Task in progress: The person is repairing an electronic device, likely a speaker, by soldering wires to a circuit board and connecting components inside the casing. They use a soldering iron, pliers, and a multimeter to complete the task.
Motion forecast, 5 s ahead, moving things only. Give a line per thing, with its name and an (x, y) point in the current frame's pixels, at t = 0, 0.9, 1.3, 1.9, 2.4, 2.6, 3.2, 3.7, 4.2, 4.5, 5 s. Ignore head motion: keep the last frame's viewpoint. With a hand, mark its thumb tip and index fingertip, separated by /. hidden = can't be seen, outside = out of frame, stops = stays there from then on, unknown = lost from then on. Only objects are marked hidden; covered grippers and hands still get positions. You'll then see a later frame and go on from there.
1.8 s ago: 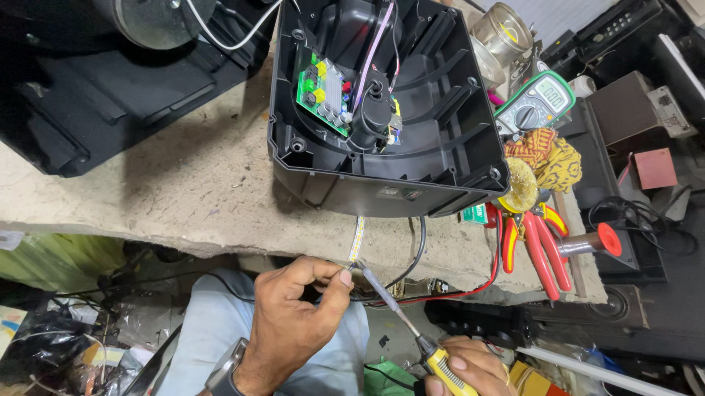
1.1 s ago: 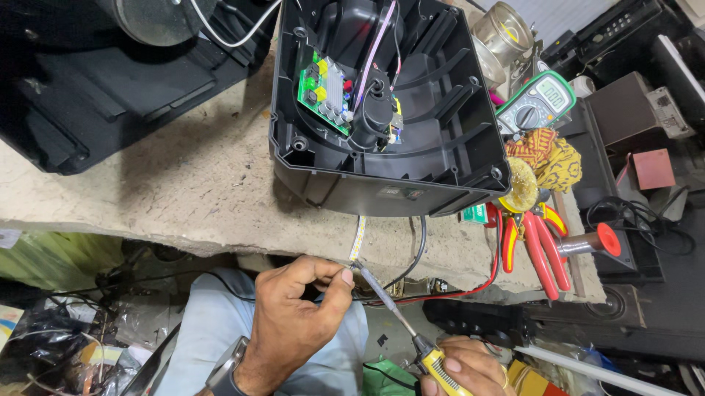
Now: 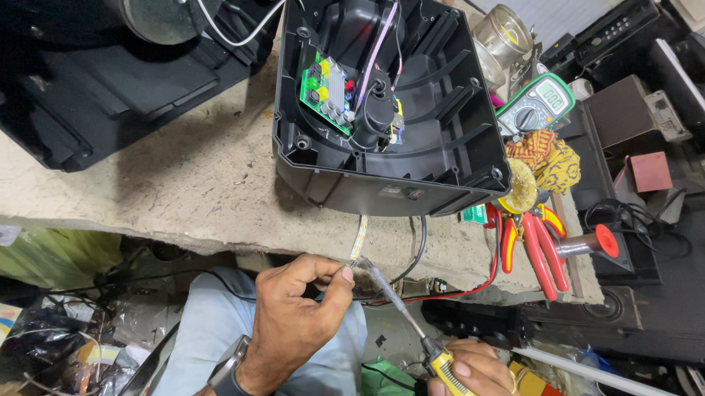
yellow soldering iron: (439, 359) (449, 389) (430, 387) (445, 374) (454, 332) (472, 312) (485, 315) (487, 321) (484, 312) (490, 295) (496, 290)
short white LED strip: (360, 238) (360, 238) (360, 238) (350, 279) (380, 309) (397, 321) (411, 318) (409, 319) (409, 300) (419, 282) (413, 282)
thin black wire: hidden hidden hidden hidden (368, 332) (392, 341) (389, 331) (400, 334) (402, 322) (417, 306) (428, 294)
left hand: (348, 274)/(341, 275) (345, 310)/(338, 309) (344, 319)/(340, 318) (342, 320)/(339, 318) (361, 341)/(358, 335) (387, 348)/(383, 340) (398, 354)/(397, 319) (396, 339)/(393, 329) (394, 330)/(392, 321) (411, 316)/(407, 308) (423, 302)/(422, 293)
right hand: (429, 371)/(460, 362) outside/(472, 395) outside/(451, 385) (440, 382)/(420, 366) (412, 342)/(459, 342) (415, 324)/(479, 315) (427, 325)/(490, 316) (426, 328)/(493, 324) (427, 317)/(489, 316) (434, 299)/(493, 292) (432, 289)/(496, 294)

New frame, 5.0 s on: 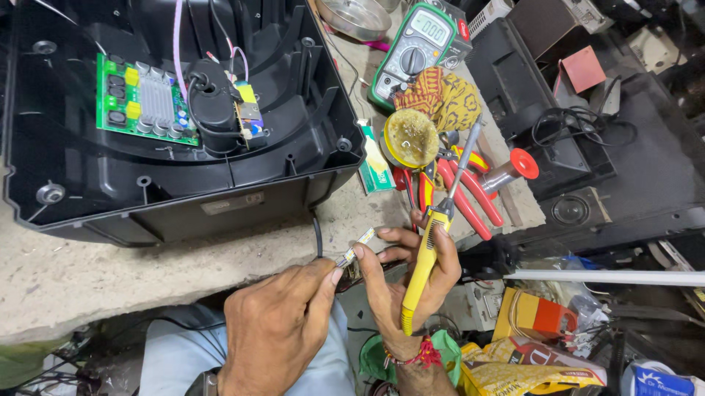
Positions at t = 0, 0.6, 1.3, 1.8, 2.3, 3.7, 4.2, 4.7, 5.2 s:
yellow soldering iron: (437, 224) (439, 226) (442, 226) (443, 227) (473, 242) (457, 318) (455, 316) stops
short white LED strip: (358, 245) (364, 246) (366, 247) (368, 250) (372, 250) (364, 242) stops
left hand: (336, 276)/(331, 264) (342, 270)/(337, 262) (345, 269)/(341, 260) (347, 271)/(342, 265) (349, 271)/(342, 266) (339, 270)/(333, 266) stops
right hand: (359, 251)/(436, 230) (365, 253)/(441, 233) (366, 252)/(442, 232) (370, 254)/(446, 233) (412, 268)/(479, 246) (459, 324)/(470, 303) (458, 321)/(469, 300) (453, 324)/(463, 304) (453, 324)/(462, 302)

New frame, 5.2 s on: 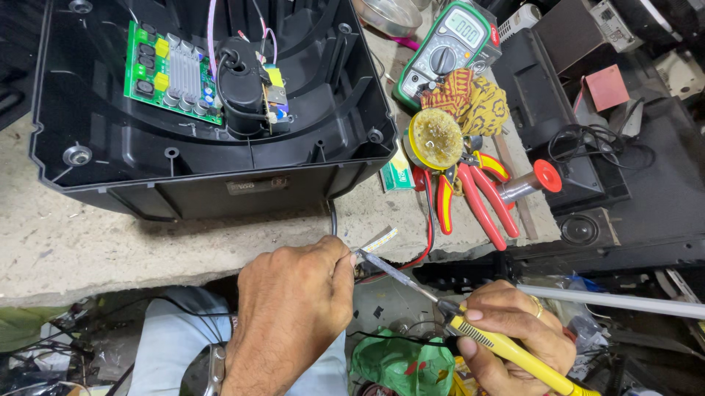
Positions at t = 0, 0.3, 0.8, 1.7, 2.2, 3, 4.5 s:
yellow soldering iron: (462, 324) (489, 326) (510, 308) (559, 185) (490, 281) (483, 278) (486, 292)
right hand: (463, 334)/(475, 312) (488, 336)/(504, 314) (509, 312)/(530, 289) (589, 178)/(577, 180) (496, 296)/(493, 264) (489, 292)/(484, 262) (489, 306)/(488, 279)

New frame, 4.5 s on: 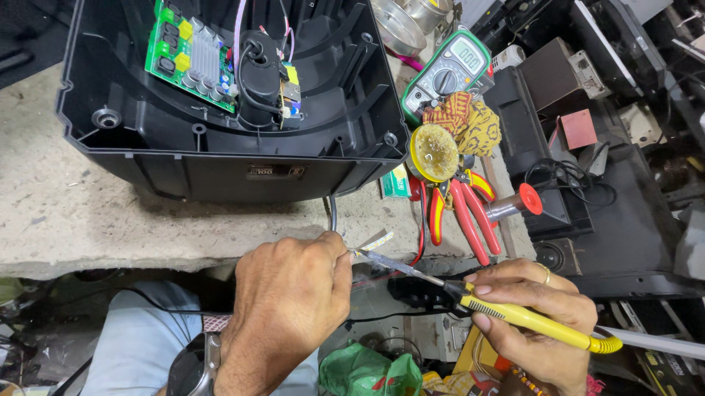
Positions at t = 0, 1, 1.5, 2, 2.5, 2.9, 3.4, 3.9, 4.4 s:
yellow soldering iron: (474, 301) (468, 299) (468, 299) (560, 316) (576, 381) (510, 317) (469, 287) stops
short white LED strip: (376, 243) (374, 243) (374, 243) (376, 243) (373, 246) (381, 258) (379, 256) (368, 265) (347, 313)
thin black wire: hidden hidden hidden hidden (348, 255) (357, 268) (356, 265) (346, 274) (309, 317)
left hand: (346, 259)/(339, 258) (342, 258)/(336, 256) (344, 257)/(337, 258) (348, 258)/(338, 257) (344, 260)/(327, 260) (354, 273)/(336, 269) (357, 270)/(338, 268) (342, 284)/(329, 285) (305, 352)/(296, 343)
right hand: (477, 315)/(480, 289) (470, 310)/(472, 287) (469, 311)/(471, 286) (572, 339)/(575, 310) outside/(592, 385) (516, 312)/(516, 306) (419, 292)/(412, 286) (262, 362)/(246, 339) (271, 336)/(248, 322)

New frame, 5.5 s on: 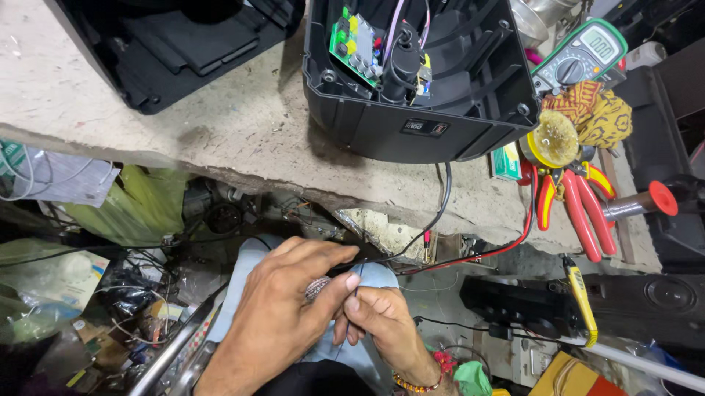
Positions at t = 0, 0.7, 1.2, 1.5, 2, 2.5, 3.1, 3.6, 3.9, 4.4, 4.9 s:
thin black wire: (358, 270) (367, 293) hidden hidden hidden (325, 334) (348, 312) (369, 294) (373, 298) (373, 304) (383, 302)
left hand: (349, 282)/(348, 253) (358, 302)/(367, 226) (360, 320)/(389, 239) (367, 307)/(396, 242) (342, 306)/(331, 289) (309, 330)/(311, 327) (339, 326)/(341, 298) (356, 299)/(357, 287) (362, 303)/(365, 291) (369, 313)/(370, 297) (375, 307)/(379, 298)
right hand: (353, 300)/(337, 322) (377, 296)/(372, 286) (378, 314)/(387, 301) (384, 300)/(391, 294) (333, 303)/(333, 295) (352, 351)/(349, 338) (366, 322)/(380, 299) (397, 302)/(390, 290) (393, 298)/(390, 292) (388, 302)/(391, 299) (383, 307)/(388, 301)

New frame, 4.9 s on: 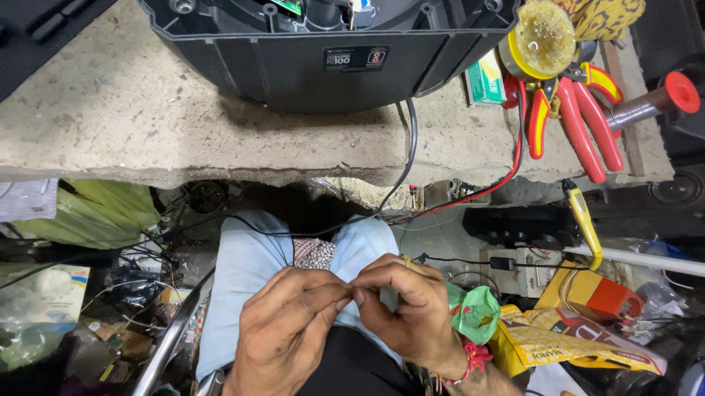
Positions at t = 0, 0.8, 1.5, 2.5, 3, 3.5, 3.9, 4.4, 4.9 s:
thin black wire: (352, 288) (332, 293) (333, 287) (331, 273) (331, 281) (332, 298) (303, 293) (332, 306) (325, 302)
left hand: (342, 298)/(343, 289) (324, 301)/(325, 291) (330, 292)/(328, 290) (334, 323)/(319, 262) (323, 292)/(320, 283) (328, 312)/(327, 306) (293, 310)/(298, 303) (321, 319)/(324, 306) (311, 321)/(317, 298)
right hand: (357, 290)/(360, 284) (340, 300)/(345, 292) (340, 294)/(345, 291) (351, 267)/(347, 267) (342, 278)/(336, 271) (365, 252)/(366, 257) (389, 262)/(395, 258) (344, 308)/(334, 288) (337, 295)/(333, 292)

